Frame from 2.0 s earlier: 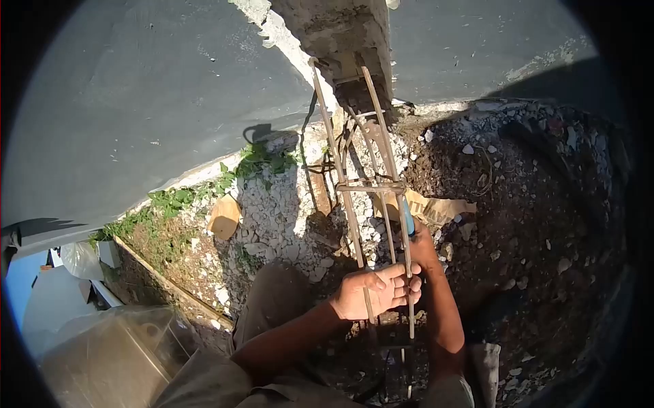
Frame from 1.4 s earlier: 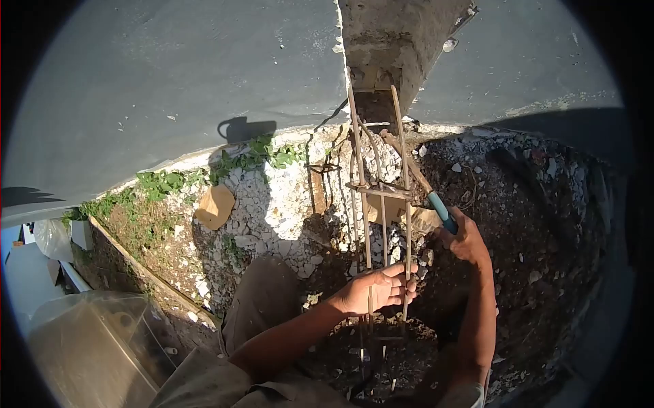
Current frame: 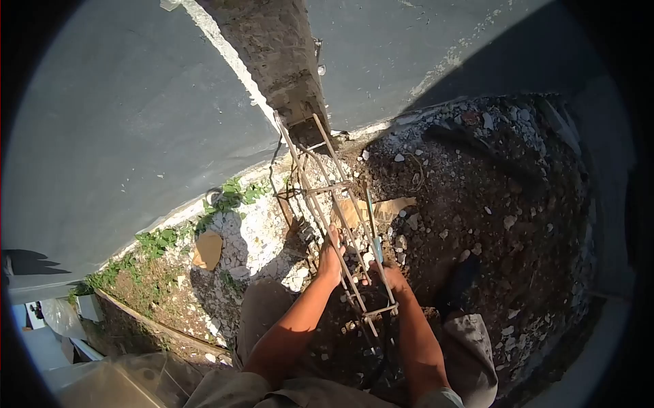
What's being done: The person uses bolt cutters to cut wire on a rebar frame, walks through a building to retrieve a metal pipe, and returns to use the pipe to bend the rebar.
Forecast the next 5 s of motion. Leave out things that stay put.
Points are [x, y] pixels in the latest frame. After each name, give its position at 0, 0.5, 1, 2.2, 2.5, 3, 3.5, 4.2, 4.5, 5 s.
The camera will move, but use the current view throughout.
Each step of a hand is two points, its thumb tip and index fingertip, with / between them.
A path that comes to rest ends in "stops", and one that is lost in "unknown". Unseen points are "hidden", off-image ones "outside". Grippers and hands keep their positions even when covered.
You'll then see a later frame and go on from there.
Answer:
steel rebar bending bar with teal sleeve: [380, 260] [377, 266] [396, 230] [402, 204] [425, 161] [425, 147] [410, 209] [362, 227] [356, 217] [388, 236]
left hand: [332, 226]/[338, 227] [345, 226]/[353, 226] [341, 223]/[351, 235] [339, 220]/[351, 235] [341, 222]/[351, 235] [340, 222]/[349, 238] [343, 223]/[357, 233] [334, 226]/[342, 242] [338, 229]/[352, 235] [351, 245]/[349, 240]
right hand: [372, 262]/[370, 266] [372, 269]/[376, 262] [394, 226]/[397, 220] [390, 204]/[393, 197] [390, 166]/[392, 156] [379, 156]/[381, 147] [397, 214]/[403, 207] [358, 223]/[366, 223] [351, 212]/[361, 212] [386, 237]/[394, 234]

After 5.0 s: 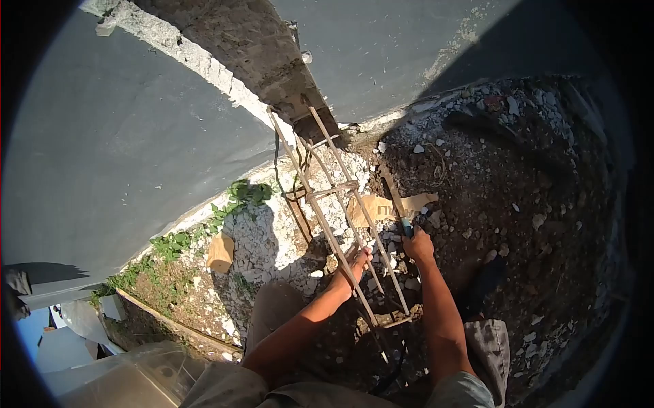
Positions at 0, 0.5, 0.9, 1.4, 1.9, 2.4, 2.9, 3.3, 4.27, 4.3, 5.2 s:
steel rebar bending bar with teal sleeve: [410, 234] [410, 241] [401, 234] [403, 234] [403, 234] [403, 234] [403, 234] [403, 234] [401, 239] [401, 238] [382, 208]
left hand: [365, 249]/[363, 243] [332, 217]/[357, 211] [349, 224]/[372, 234] [349, 226]/[373, 244] [353, 233]/[374, 241] [343, 234]/[349, 258] [341, 244]/[345, 258] [331, 240]/[337, 254] [339, 229]/[341, 257] stops
right hand: [405, 238]/[414, 234] [400, 246]/[408, 229] [358, 178]/[354, 175] [318, 150]/[314, 152] [312, 142]/[323, 151] [318, 141]/[323, 153] [320, 145]/[327, 152] [322, 146]/[326, 155] [400, 243]/[406, 236] [398, 241]/[404, 236] [373, 208]/[375, 206]

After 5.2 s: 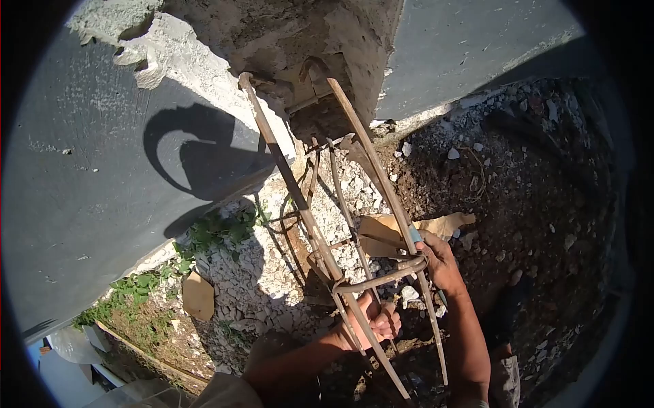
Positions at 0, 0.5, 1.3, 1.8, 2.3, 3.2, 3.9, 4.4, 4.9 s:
steel rebar bending bar with teal sleeve: [423, 245] [429, 228] [446, 151] [442, 174] [436, 199] [418, 229] [522, 275] [510, 294] [488, 323]
left hand: [368, 285]/[372, 322] [366, 284]/[373, 323] [367, 287]/[375, 320] [368, 288]/[376, 320] [369, 289]/[380, 318] [361, 280]/[371, 320] [364, 277]/[377, 315] [365, 275]/[380, 312] [348, 290]/[386, 292]
right hand: [413, 247]/[411, 241] [412, 231]/[416, 221] [451, 154]/[438, 140] [446, 172]/[438, 162] [435, 200]/[432, 188] [414, 231]/[416, 220] [541, 257]/[526, 264] [519, 280]/[511, 274] [493, 314]/[479, 302]

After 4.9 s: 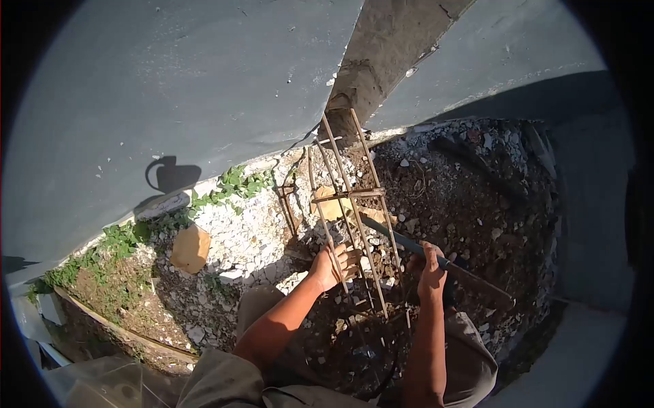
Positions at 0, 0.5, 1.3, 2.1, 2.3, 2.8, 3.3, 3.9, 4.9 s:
steel rebar bending bar with teal sleeve: [429, 255] [526, 357] [498, 390] [500, 388] [501, 392] [499, 372] [507, 305] [526, 262] [476, 158]
left hand: [331, 235]/[354, 244] [240, 294]/[228, 281] [242, 308]/[238, 291] [237, 292]/[232, 273] [257, 300]/[252, 288] [425, 407]/[421, 405] [302, 346]/[292, 326] [297, 336]/[292, 320] [298, 325]/[293, 311]
right hand: [431, 244]/[421, 243] [538, 357]/[527, 341] [513, 383]/[497, 386] [504, 385]/[486, 386] [506, 387]/[486, 393] [498, 384]/[490, 369] [496, 312]/[503, 283] [507, 282]/[499, 255] [457, 173]/[456, 158]

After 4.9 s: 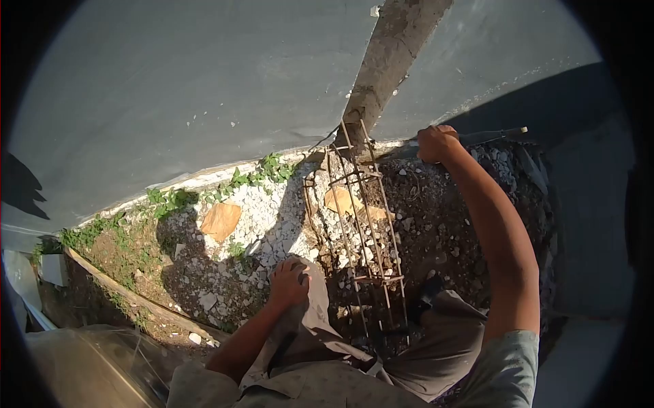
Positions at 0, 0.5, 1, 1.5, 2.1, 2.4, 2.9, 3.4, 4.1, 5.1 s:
steel rebar bending bar with teal sleeve: [439, 144] [419, 134] [426, 140] [438, 168] [372, 226] [363, 218] [365, 209] [367, 215] [355, 223] [357, 217]
left hand: [308, 280]/[305, 269] [305, 274]/[302, 264] [305, 274]/[303, 264] [307, 274]/[304, 263] [315, 267]/[313, 257] [318, 266]/[316, 255] [320, 261]/[314, 252] [320, 260]/[315, 252] [357, 213]/[349, 213] [364, 218]/[364, 227]
right hand: [427, 153]/[427, 146] [403, 142]/[405, 134] [408, 151]/[413, 142] [433, 168]/[431, 166] [362, 231]/[366, 226] [356, 224]/[363, 219] [360, 214]/[367, 208] [362, 220]/[367, 215] [349, 229]/[353, 224] [354, 222]/[359, 217]

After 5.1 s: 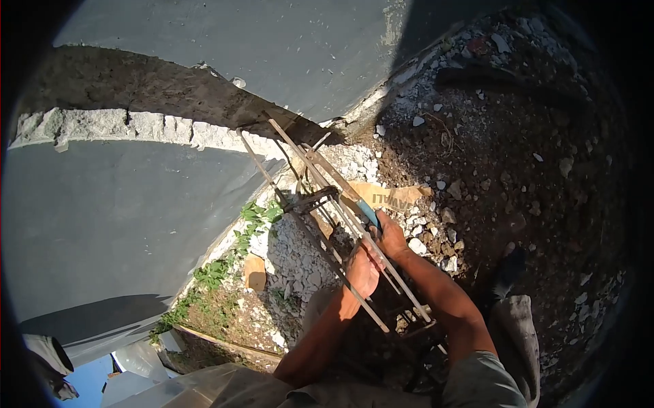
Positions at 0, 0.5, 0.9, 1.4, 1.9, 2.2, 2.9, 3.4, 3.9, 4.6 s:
steel rebar bending bar with teal sleeve: [375, 220] [374, 217] [376, 218] [384, 233] [373, 225] [375, 225] [377, 230] [375, 229] [373, 232] [369, 225]
left hand: [364, 237]/[367, 250] [366, 235]/[373, 230] [369, 238]/[373, 239] [369, 239]/[370, 248] [362, 231]/[371, 248] [358, 232]/[371, 251] [355, 234]/[365, 254] [354, 234]/[363, 255] [354, 235]/[362, 256] [358, 232]/[368, 252]
right hand: [374, 227]/[377, 220] [372, 223]/[376, 212] [375, 221]/[375, 218] [386, 241]/[384, 245] [380, 245]/[375, 244] [382, 247]/[377, 247] [383, 241]/[377, 240] [382, 234]/[376, 247] [384, 236]/[373, 251] [386, 251]/[380, 256]

